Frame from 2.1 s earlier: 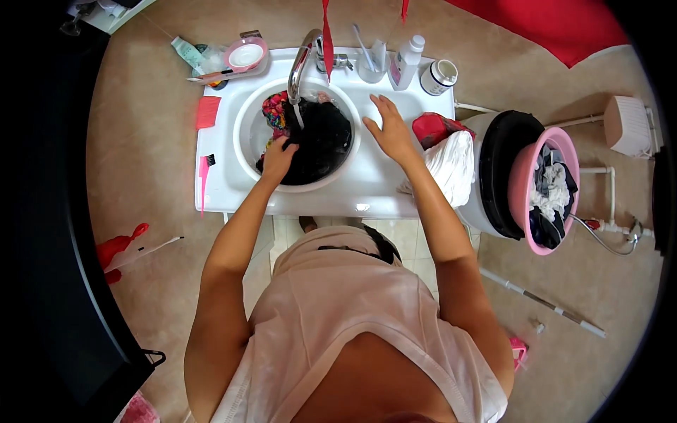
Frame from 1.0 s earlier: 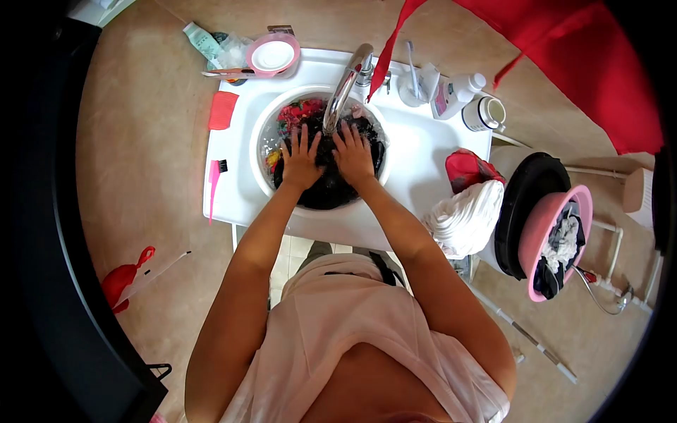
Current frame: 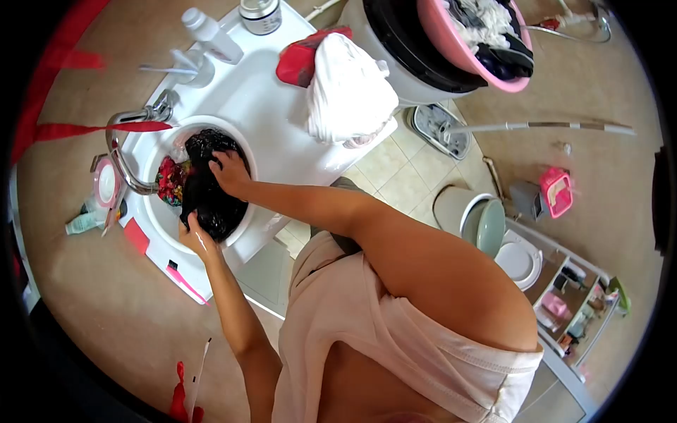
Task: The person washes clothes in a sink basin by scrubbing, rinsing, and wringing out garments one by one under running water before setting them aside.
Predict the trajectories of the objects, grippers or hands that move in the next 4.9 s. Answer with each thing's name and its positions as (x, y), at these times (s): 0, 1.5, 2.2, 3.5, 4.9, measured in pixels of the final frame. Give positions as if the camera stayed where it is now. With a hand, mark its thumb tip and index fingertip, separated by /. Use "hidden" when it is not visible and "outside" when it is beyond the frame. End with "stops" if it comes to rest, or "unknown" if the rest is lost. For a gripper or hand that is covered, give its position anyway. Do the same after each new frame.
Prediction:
large black garment: (214, 188) (216, 186) (216, 180) (190, 206) (224, 145)
left hand: (195, 207)/(194, 200) (216, 207)/(190, 185) (207, 200)/(194, 184) (208, 263)/(197, 246) (172, 191)/(180, 165)
right hand: (209, 165)/(214, 151) (205, 184)/(189, 168) (207, 173)/(195, 164) (223, 205)/(200, 206) (271, 164)/(246, 141)

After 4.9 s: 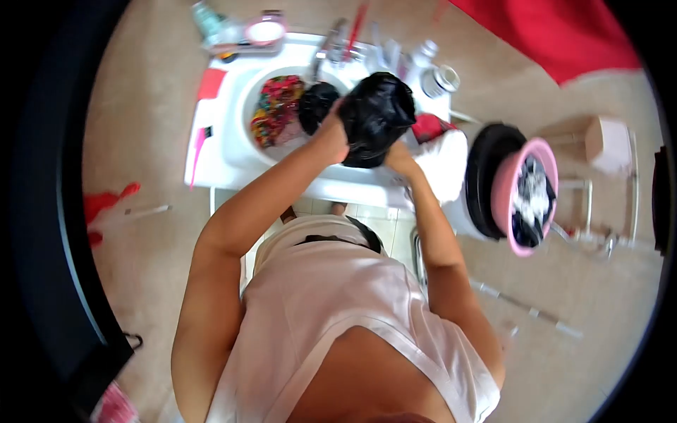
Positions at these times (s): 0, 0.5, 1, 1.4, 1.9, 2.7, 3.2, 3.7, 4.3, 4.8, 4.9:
large black garment: (376, 116) (393, 111) (470, 160) (452, 153) (443, 149) (433, 154) (440, 152) stops
small black garment: (316, 106) (316, 106) (316, 106) (316, 106) (316, 106) (320, 116) (312, 121) (309, 129) (311, 131) (337, 112) (340, 118)
left hand: (356, 96)/(369, 93) (382, 86)/(396, 85) (423, 155)/(434, 131) (441, 185)/(457, 154) (429, 170)/(443, 162) (314, 144)/(320, 131) (295, 91)/(299, 99) (293, 128)/(271, 102) (291, 135)/(293, 122) (352, 128)/(352, 116) (356, 136)/(355, 125)
right hand: (372, 155)/(372, 129) (411, 114)/(405, 101) (490, 158)/(487, 145) (468, 161)/(469, 153) (482, 178)/(490, 145) (454, 144)/(460, 130) (404, 128)/(415, 120) (441, 140)/(444, 128) (434, 140)/(445, 125) (361, 92)/(332, 85) (340, 94)/(321, 85)

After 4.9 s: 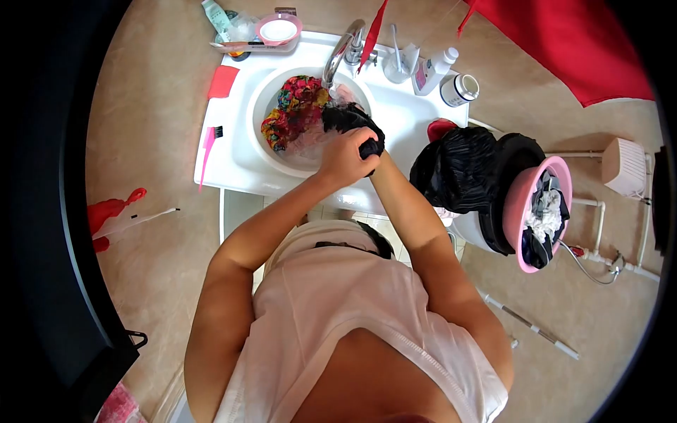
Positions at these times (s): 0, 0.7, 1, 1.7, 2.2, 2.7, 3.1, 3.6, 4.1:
small black garment: (355, 127) (320, 109) (316, 117) (323, 125) (342, 107) (311, 123) (314, 119) (351, 116) (357, 125)
left hand: (370, 150)/(371, 138) (299, 131)/(293, 115) (314, 133)/(312, 106) (318, 131)/(309, 118) (361, 117)/(350, 120) (270, 101)/(259, 113) (275, 115)/(267, 118) (332, 104)/(344, 100) (319, 106)/(355, 106)
right hand: (356, 101)/(337, 90) (342, 119)/(345, 110) (330, 138)/(335, 132) (354, 141)/(359, 142) (340, 118)/(331, 126) (354, 114)/(355, 113) (352, 91)/(347, 101) (395, 99)/(372, 99) (382, 101)/(375, 96)

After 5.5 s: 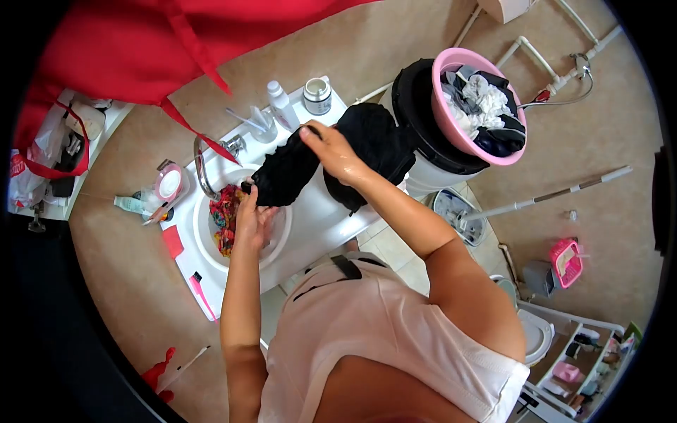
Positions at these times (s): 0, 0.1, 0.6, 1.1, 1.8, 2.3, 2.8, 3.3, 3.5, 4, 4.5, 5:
small black garment: (286, 169) (301, 157) (371, 147) stops
light pink garment: (265, 232) (265, 232) (265, 232) (265, 211) (275, 201) (244, 236) (265, 230) (265, 232) (241, 236) (242, 241) (244, 241) (234, 223)
small white garment: hidden hidden hidden hidden (168, 243) (168, 243) (227, 194) (235, 205) (217, 211) (250, 212) (250, 212) (260, 200)
left hand: (254, 183)/(263, 181) (265, 169)/(274, 167) (327, 175)/(324, 173) (270, 236)/(258, 220) (256, 214)/(250, 213) (211, 241)/(209, 243) (259, 228)/(241, 213) (244, 242)/(243, 245) (220, 244)/(226, 245) (246, 251)/(248, 248) (237, 258)/(240, 256) (217, 234)/(238, 223)
right hand: (301, 131)/(299, 134) (330, 106)/(330, 105) (395, 106)/(398, 98) (365, 131)/(363, 118) (244, 210)/(238, 220) (252, 218)/(261, 215) (264, 208)/(255, 200) (247, 189)/(245, 186) (233, 185)/(228, 183) (253, 235)/(253, 229) (264, 250)/(258, 244) (214, 229)/(215, 224)

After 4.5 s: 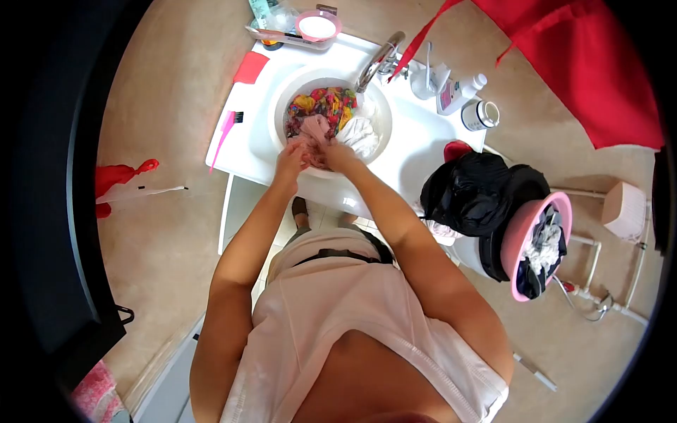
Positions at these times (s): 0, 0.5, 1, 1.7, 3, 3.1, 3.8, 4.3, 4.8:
multicolored floral garment: (323, 108) (323, 108) (323, 108) (323, 108) (331, 123) (333, 123) (339, 137) (333, 131) (334, 126)
light pink garment: (312, 135) (355, 126) (398, 161) (374, 149) (505, 203) (493, 204) stops
small white garment: (359, 135) (381, 134) (404, 134) (385, 117) (482, 167) stops
left hand: (303, 146)/(305, 146) (327, 114)/(346, 124) (425, 138)/(419, 136) (391, 108)/(379, 108) (329, 158)/(331, 126) (332, 150)/(321, 122) (327, 102)/(329, 98) (290, 123)/(290, 117) (299, 138)/(301, 133)
right hand: (321, 160)/(319, 150) (370, 121)/(374, 119) (425, 132)/(401, 120) (403, 121)/(391, 118) (489, 180)/(504, 171) (430, 170)/(438, 155) (353, 111)/(344, 114) (375, 133)/(389, 121) (332, 158)/(331, 151)

